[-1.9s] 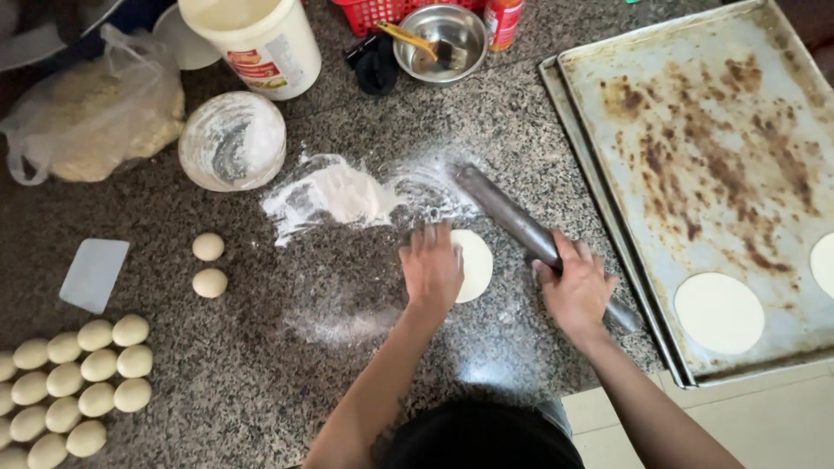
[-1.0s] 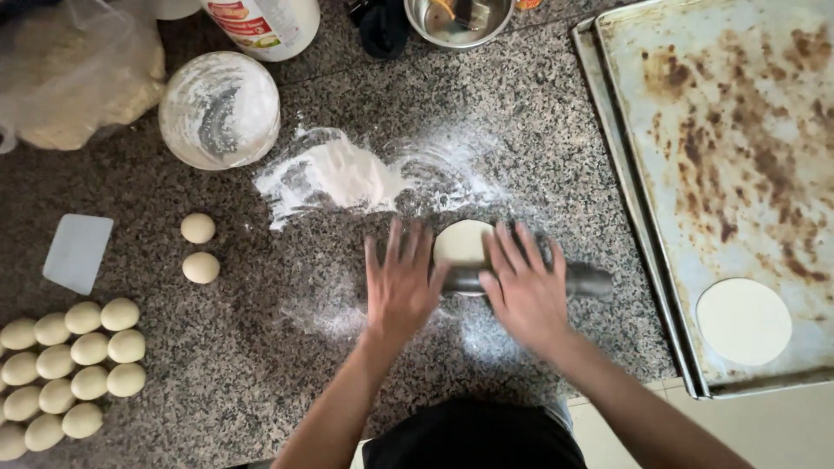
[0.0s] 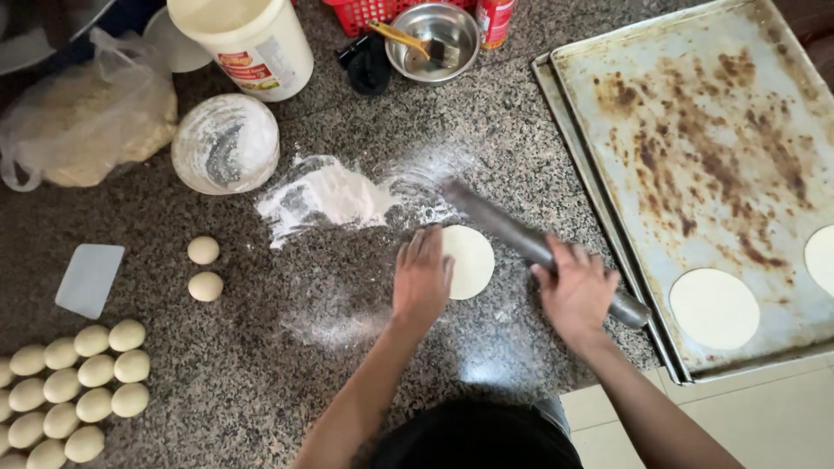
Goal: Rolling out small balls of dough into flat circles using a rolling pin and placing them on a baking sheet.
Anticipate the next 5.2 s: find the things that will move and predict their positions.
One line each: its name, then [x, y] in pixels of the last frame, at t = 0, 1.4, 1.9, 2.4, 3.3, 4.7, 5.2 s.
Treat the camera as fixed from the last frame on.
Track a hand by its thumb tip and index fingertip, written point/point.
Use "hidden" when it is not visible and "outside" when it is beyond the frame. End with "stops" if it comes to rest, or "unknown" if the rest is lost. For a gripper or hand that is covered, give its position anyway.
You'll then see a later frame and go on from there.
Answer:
dark rolling pin: [545, 254] [477, 260] [545, 252] [545, 233] [481, 271] [555, 230] [475, 278]
flat dough circle: [459, 262] [453, 253] [464, 262] [476, 263] [457, 249] [482, 263] [446, 257]
left hand: [450, 256]/[439, 227] [434, 242]/[422, 210] [456, 260]/[447, 227] [461, 266]/[450, 261] [438, 269]/[435, 237] [473, 251]/[468, 252] [429, 274]/[413, 251]
right hand: [536, 268]/[547, 242] [460, 249]/[477, 204] [536, 268]/[550, 241] [536, 252]/[551, 220] [476, 264]/[490, 226] [543, 246]/[558, 218] [465, 277]/[461, 245]

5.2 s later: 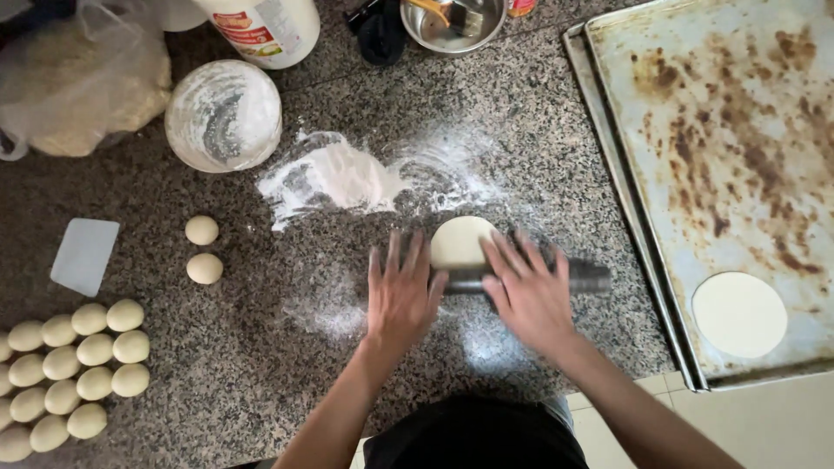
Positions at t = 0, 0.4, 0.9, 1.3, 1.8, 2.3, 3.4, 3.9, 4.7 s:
dark rolling pin: [495, 280] [489, 266] [495, 261] [546, 259] [581, 229] [492, 280] [584, 245] [563, 237] [500, 262]
flat dough circle: [465, 255] [465, 250] [471, 250] [474, 257] [495, 262] [459, 253] [468, 251] [479, 259] [472, 246]
left hand: [447, 274]/[429, 246] [447, 252]/[443, 220] [451, 254]/[443, 217] [443, 265]/[425, 231] [487, 253]/[478, 246] [437, 274]/[417, 248] [468, 227]/[450, 199] [451, 268]/[440, 250] [448, 245]/[441, 211]
right hand: [484, 279]/[482, 243] [491, 243]/[493, 204] [477, 253]/[492, 206] [537, 273]/[542, 244] [568, 247]/[587, 219] [473, 282]/[479, 246] [569, 265]/[593, 232] [547, 253]/[566, 222] [490, 248]/[506, 210]

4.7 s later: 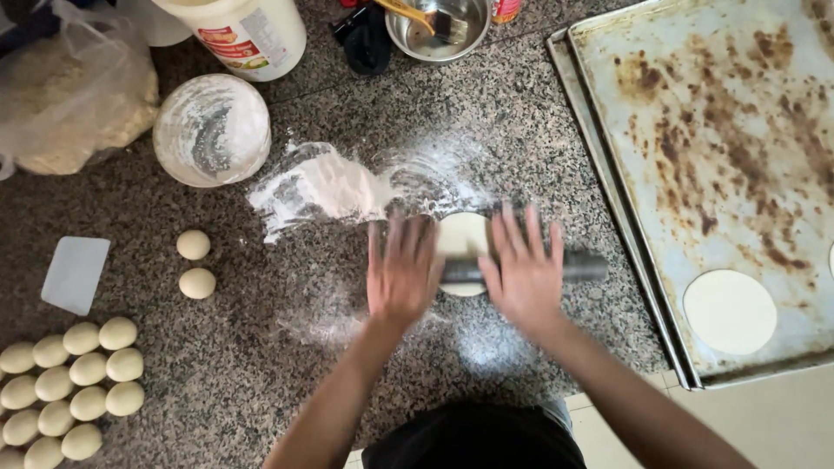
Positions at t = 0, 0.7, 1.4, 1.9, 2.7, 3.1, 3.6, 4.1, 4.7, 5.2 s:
dark rolling pin: [491, 270] [500, 298] [590, 249] [498, 297] [490, 254] [499, 311] [578, 251] [517, 276] [493, 270] [495, 264]
flat dough circle: [464, 254] [472, 260] [506, 275] [470, 268] [470, 259] [471, 269] [477, 268] [473, 267] [468, 260] [473, 257]
left hand: [440, 253]/[432, 221] [445, 326]/[458, 290] [508, 264]/[498, 262] [440, 304]/[428, 273] [448, 217]/[424, 178] [439, 343]/[451, 309] [477, 256]/[457, 242] [434, 273]/[432, 240] [446, 241]/[430, 204] [452, 240]/[440, 199]
right hand: [482, 255]/[496, 217] [503, 317]/[485, 282] [573, 266]/[595, 232] [490, 314]/[483, 279] [477, 216]/[496, 174] [498, 330]/[488, 298] [565, 272]/[585, 239] [510, 291]/[508, 261] [482, 243]/[498, 204] [475, 244]/[499, 198]

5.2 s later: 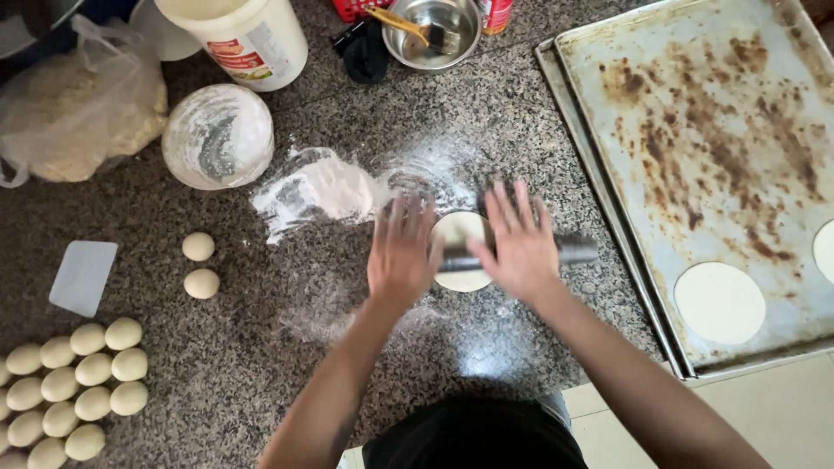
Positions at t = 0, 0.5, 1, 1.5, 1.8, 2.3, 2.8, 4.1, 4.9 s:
dark rolling pin: [485, 257] [557, 250] [573, 240] [488, 288] [474, 246] [478, 242] [526, 275] [485, 259] [493, 275]
flat dough circle: [464, 251] [471, 260] [492, 258] [461, 258] [452, 249] [455, 246] [462, 257] stops
left hand: [443, 234]/[431, 196] [456, 256]/[445, 224] [479, 251]/[474, 249] [439, 289]/[419, 264] [429, 201]/[404, 166] [431, 200]/[404, 165] [430, 275]/[421, 240] [438, 214]/[410, 178] [454, 280]/[445, 244]
right hand: [464, 237]/[487, 194] [546, 264]/[557, 238] [561, 259]/[579, 226] [476, 302]/[478, 266] [464, 201]/[481, 169] [464, 195]/[483, 159] [513, 286]/[511, 259] [470, 222]/[483, 189] [474, 277]/[484, 229]

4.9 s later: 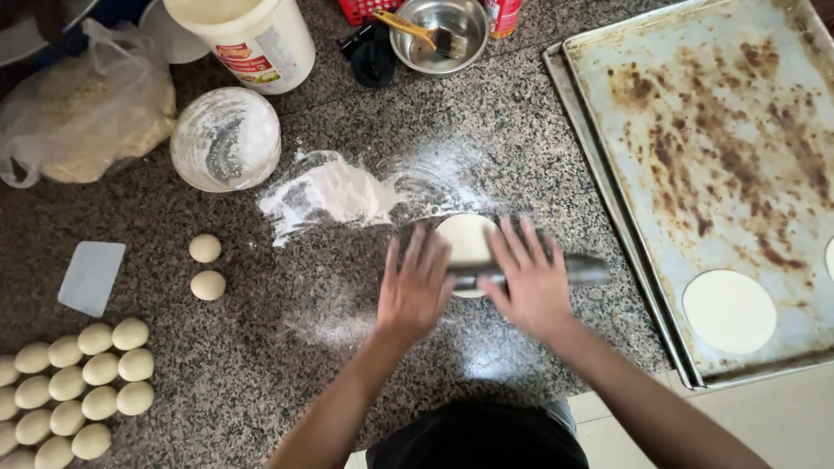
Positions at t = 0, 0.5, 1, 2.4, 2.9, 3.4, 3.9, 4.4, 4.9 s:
dark rolling pin: [495, 275] [567, 238] [560, 231] [487, 279] [565, 239] [546, 224] [487, 275] [485, 282] [491, 302]
left hand: [457, 279]/[448, 243] [463, 247]/[455, 219] [453, 266]/[441, 258] [447, 298]/[442, 265] [458, 235]/[436, 212] [445, 271]/[432, 259] [445, 250]/[422, 219] [444, 282]/[435, 250] [444, 324]/[456, 298]
right hand: [476, 276]/[487, 229] [559, 260]/[576, 225] [549, 247]/[562, 220] [472, 299]/[480, 247] [551, 262]/[571, 230] [535, 245]/[553, 215] [475, 263]/[478, 232] [481, 275]/[486, 238] [494, 314]/[492, 274]

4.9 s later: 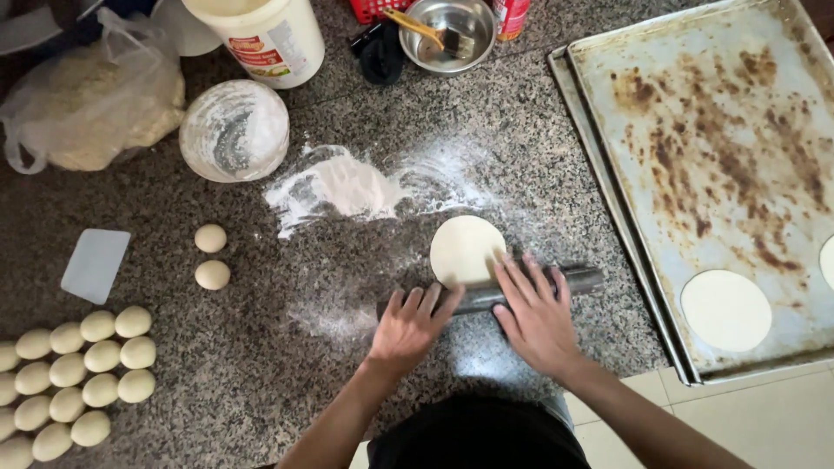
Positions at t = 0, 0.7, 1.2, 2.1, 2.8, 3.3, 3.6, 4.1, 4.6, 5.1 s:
dark rolling pin: [491, 294] [407, 224] [400, 198] stops
flat dough circle: [468, 254] [468, 256] [508, 249] [713, 268] [754, 224] [778, 224] [779, 231] stops
left hand: [445, 315]/[458, 289] [415, 256]/[403, 221] [513, 265]/[511, 248] [728, 249]/[712, 236] [751, 206]/[751, 186] [724, 238]/[709, 207] [643, 229]/[632, 191] [733, 229]/[729, 198] [748, 282]/[752, 243] [560, 226]/[552, 190]
right hand: [494, 305]/[493, 265] [482, 239]/[485, 232] [539, 253]/[533, 243] [741, 261]/[715, 264] [789, 241]/[772, 256] [750, 213]/[773, 189] [745, 227]/[741, 201] [823, 266]/[833, 241] [775, 298]/[778, 267] [663, 216]/[669, 188]

